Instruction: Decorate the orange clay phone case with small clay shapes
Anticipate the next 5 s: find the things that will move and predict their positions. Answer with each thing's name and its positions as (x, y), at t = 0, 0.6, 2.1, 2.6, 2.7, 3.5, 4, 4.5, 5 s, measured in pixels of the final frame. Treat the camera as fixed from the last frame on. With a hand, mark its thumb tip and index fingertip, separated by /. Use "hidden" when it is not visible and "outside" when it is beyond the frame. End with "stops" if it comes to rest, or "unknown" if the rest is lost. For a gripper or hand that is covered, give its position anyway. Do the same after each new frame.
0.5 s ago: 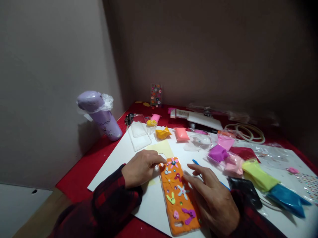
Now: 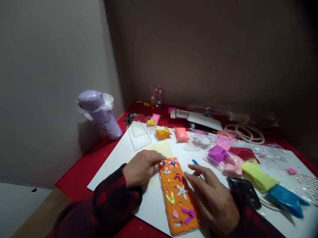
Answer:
orange clay decorated phone case: (177, 194) (177, 194) (176, 199) (178, 192) (176, 189) (183, 157) (191, 151) (192, 153) (191, 154)
left hand: (162, 163)/(168, 163) (156, 157)/(155, 164) (163, 209)/(156, 213) (173, 192)/(168, 200) (170, 188)/(163, 197) (173, 161)/(174, 160) (172, 155)/(175, 157) (173, 157)/(173, 157) (174, 156)/(170, 159)
right hand: (194, 186)/(186, 174) (193, 192)/(185, 179) (194, 190)/(188, 179) (194, 185)/(187, 176) (197, 185)/(189, 175) (199, 180)/(195, 173) (208, 171)/(204, 166) stops

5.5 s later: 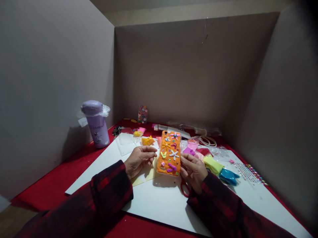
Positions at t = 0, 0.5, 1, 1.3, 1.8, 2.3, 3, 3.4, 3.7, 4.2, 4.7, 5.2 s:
orange clay decorated phone case: (169, 153) (169, 153) (167, 154) (168, 154) (168, 154) (168, 154) (168, 155) (168, 156) (168, 156) (164, 172) (163, 172) (161, 185)
left hand: (158, 154)/(157, 151) (158, 153)/(154, 154) (155, 155)/(156, 153) (157, 155)/(156, 154) (158, 158)/(157, 156) (157, 157)/(153, 156) (157, 156)/(155, 156) (157, 156)/(155, 157) (156, 155)/(155, 155) (152, 149)/(152, 152) (154, 151)/(155, 156) (160, 159)/(157, 165)
right hand: (180, 157)/(179, 157) (180, 157)/(178, 157) (180, 157)/(177, 157) (180, 157)/(178, 156) (180, 158)/(177, 157) (180, 157)/(177, 156) (180, 157)/(177, 156) (179, 157)/(177, 156) (179, 158)/(178, 158) (173, 164)/(173, 159) (171, 164)/(169, 163) (172, 170)/(169, 169)

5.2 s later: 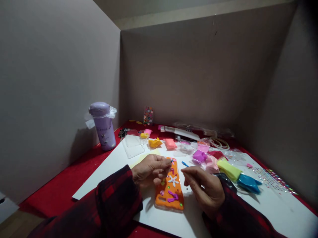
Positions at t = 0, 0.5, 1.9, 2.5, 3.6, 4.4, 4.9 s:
left hand: (172, 162)/(169, 169) (184, 173)/(176, 181) (180, 179)/(182, 181) (180, 175)/(181, 179) (181, 176)/(181, 180) (155, 151)/(154, 150) (145, 154)/(148, 157)
right hand: (185, 175)/(181, 173) (184, 181)/(180, 181) (186, 181)/(182, 183) (187, 176)/(186, 185) (188, 173)/(188, 180) (182, 179)/(183, 185) (184, 177)/(183, 184)

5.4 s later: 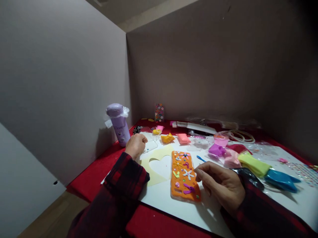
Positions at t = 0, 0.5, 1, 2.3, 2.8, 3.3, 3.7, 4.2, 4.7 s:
left hand: (143, 144)/(147, 143) (186, 158)/(187, 160) (190, 164)/(192, 165) (190, 165)/(188, 168) (186, 160)/(186, 164) (181, 153)/(178, 154) (179, 155)/(177, 156) (173, 166)/(171, 167) (172, 177)/(172, 178)
right hand: (197, 170)/(197, 176) (194, 164)/(195, 171) (195, 165)/(191, 167) (194, 167)/(187, 165) (195, 166)/(188, 164) (196, 165)/(190, 164) (195, 166)/(190, 165) (195, 166)/(191, 167) (195, 166)/(192, 167)

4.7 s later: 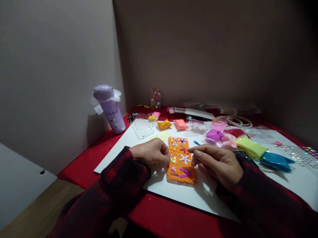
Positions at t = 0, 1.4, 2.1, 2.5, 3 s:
right hand: (193, 151)/(189, 152) (194, 150)/(191, 152) (194, 151)/(189, 154) (199, 160)/(190, 166) unknown

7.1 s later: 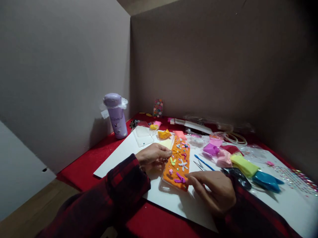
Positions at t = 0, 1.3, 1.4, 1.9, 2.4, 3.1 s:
orange clay decorated phone case: (177, 163) (181, 155) stops
left hand: (178, 152)/(170, 158) (170, 139)/(176, 141) (170, 139)/(175, 142) (170, 141)/(165, 143) (169, 138)/(162, 144) (164, 138)/(159, 143)
right hand: (192, 179)/(186, 182) (194, 159)/(191, 163) (194, 159)/(191, 163) stops

